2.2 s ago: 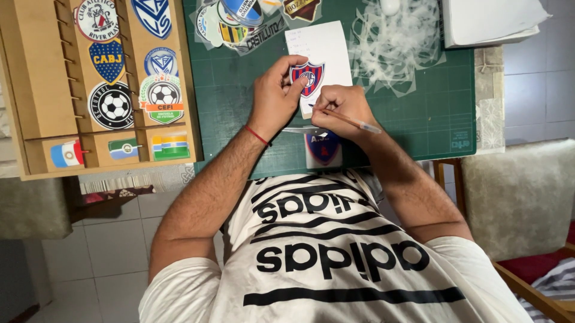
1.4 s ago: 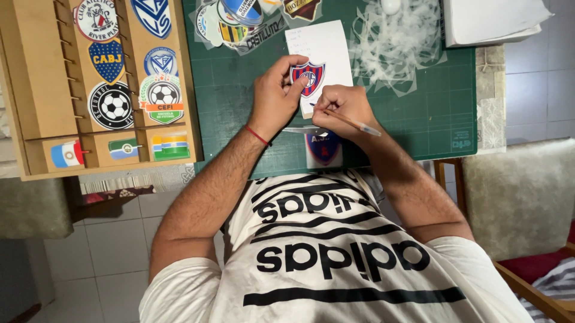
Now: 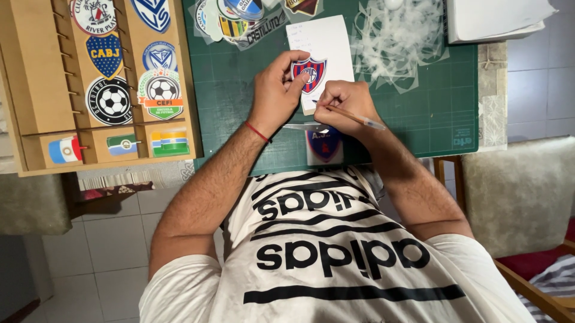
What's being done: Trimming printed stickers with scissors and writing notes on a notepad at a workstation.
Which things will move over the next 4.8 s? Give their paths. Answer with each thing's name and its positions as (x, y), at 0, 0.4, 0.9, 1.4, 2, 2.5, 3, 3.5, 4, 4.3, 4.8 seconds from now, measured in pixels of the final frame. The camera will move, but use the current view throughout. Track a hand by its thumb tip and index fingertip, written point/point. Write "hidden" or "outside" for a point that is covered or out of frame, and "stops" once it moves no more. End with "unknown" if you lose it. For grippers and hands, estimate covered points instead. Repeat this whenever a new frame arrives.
orange ballpoint pen: (349, 115) (350, 116) (350, 115) (350, 114) (376, 107) (357, 116) (356, 114) (364, 114) (374, 93) (373, 96) hidden
left hand: (306, 75)/(308, 61) (306, 76)/(308, 61) (307, 76)/(308, 61) (307, 77)/(308, 61) (306, 75)/(308, 60) (306, 78)/(308, 62) (307, 77)/(308, 62) (307, 77)/(308, 62) (306, 75)/(303, 53) (313, 80)/(308, 58) (315, 77)/(290, 45)
right hand: (323, 110)/(325, 111) (324, 111)/(326, 114) (324, 109)/(328, 112) (325, 110)/(328, 112) (334, 96)/(345, 98) (329, 109)/(329, 108) (328, 108)/(329, 108) (327, 99)/(332, 98) (381, 73)/(362, 66) (327, 79)/(329, 31) (314, 75)/(301, 55)

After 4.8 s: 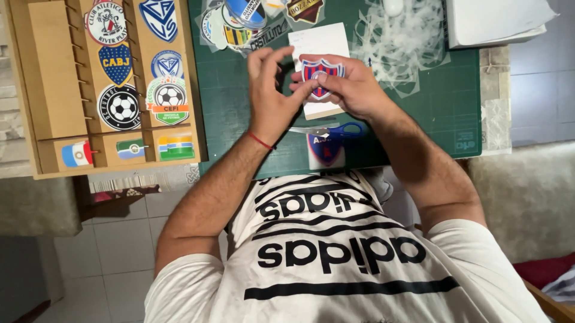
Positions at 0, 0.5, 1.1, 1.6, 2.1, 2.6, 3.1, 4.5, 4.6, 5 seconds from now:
stack of red and blue shield stickers: (322, 77) (320, 79) (324, 70) (321, 77) (316, 69) (321, 78) (318, 72) (312, 69) (306, 64) (313, 72)
left hand: (316, 81)/(292, 50) (314, 78)/(301, 69) (288, 63)/(278, 50) (308, 79)/(302, 69) (292, 67)/(285, 60) (308, 79)/(306, 72) (297, 70)/(294, 62) (288, 62)/(289, 60) (272, 55)/(273, 51) (294, 67)/(292, 56)
right hand: (316, 78)/(303, 60) (317, 84)/(311, 64) (323, 74)/(323, 57) (315, 86)/(315, 66) (325, 74)/(320, 52) (313, 91)/(311, 63) (325, 72)/(320, 53) (320, 75)/(315, 57) (329, 76)/(317, 52) (322, 76)/(316, 55)

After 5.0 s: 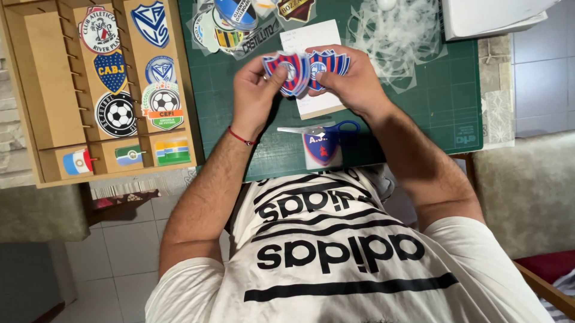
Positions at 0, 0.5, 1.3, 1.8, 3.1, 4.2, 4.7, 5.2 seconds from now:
stack of red and blue shield stickers: (305, 72) (308, 75) (308, 75) (299, 68) (306, 76) (301, 77) (289, 74) (293, 84)
left hand: (286, 68)/(284, 56) (294, 76)/(290, 64) (295, 76)/(288, 70) (275, 64)/(271, 51) (292, 76)/(291, 62) (293, 76)/(291, 66) (286, 68)/(276, 41) (292, 72)/(289, 53)
right hand: (314, 75)/(307, 54) (306, 88)/(307, 61) (306, 87)/(306, 58) (318, 75)/(309, 53) (308, 78)/(309, 62) (315, 72)/(311, 67) (309, 91)/(301, 53) (305, 101)/(303, 73)

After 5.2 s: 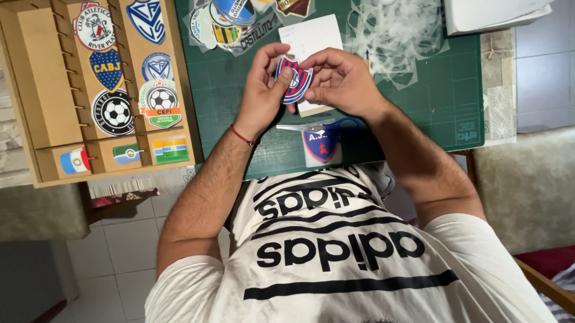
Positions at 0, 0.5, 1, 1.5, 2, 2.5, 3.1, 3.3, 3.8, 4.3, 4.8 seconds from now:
stack of red and blue shield stickers: (293, 81) (294, 79) (300, 78) (314, 76) (315, 71) (308, 67) (306, 63) (309, 64) (310, 69) (302, 61) (312, 68)
left hand: (291, 69)/(288, 49) (292, 71)/(296, 59) (298, 77)/(293, 63) (308, 81)/(285, 52) (302, 74)/(294, 73) (288, 67)/(280, 51) (279, 65)/(265, 47) (284, 67)/(278, 63) (301, 80)/(292, 69) (278, 62)/(268, 55) (301, 82)/(294, 61)
right hand: (305, 98)/(303, 69) (302, 92)/(303, 70) (310, 77)/(309, 55) (311, 80)/(300, 73) (311, 77)/(306, 61) (314, 70)/(311, 56) (317, 65)/(317, 49) (316, 65)/(317, 51) (310, 75)/(311, 64) (318, 63)/(312, 49) (318, 70)/(318, 56)

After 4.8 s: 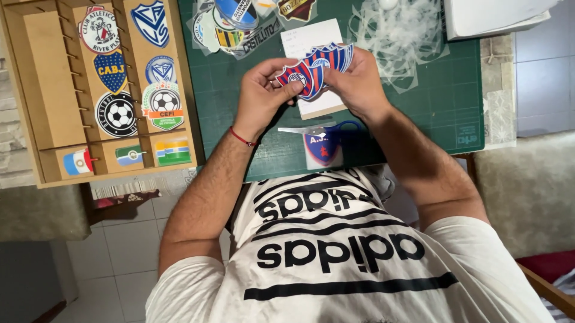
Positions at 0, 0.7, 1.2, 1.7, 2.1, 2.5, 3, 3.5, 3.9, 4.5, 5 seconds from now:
stack of red and blue shield stickers: (314, 71) (304, 65) (311, 71) (311, 71) (302, 60) (310, 71) (305, 66) (303, 65) (310, 73) (298, 63) (305, 67)
left hand: (302, 85)/(296, 64) (285, 67)/(277, 55) (300, 80)/(292, 62) (300, 79)/(297, 74) (279, 62)/(274, 57) (299, 81)/(292, 57) (290, 71)/(289, 66) (285, 69)/(277, 59) (301, 82)/(298, 72) (279, 63)/(272, 56) (292, 74)/(285, 64)
right hand: (319, 73)/(319, 59) (317, 66)/(314, 55) (315, 68)/(317, 56) (310, 77)/(313, 60) (319, 63)/(316, 53) (316, 70)/(320, 59) (317, 67)/(314, 58) (318, 65)/(319, 55) (308, 79)/(315, 62) (317, 67)/(316, 54) (316, 69)/(318, 58)

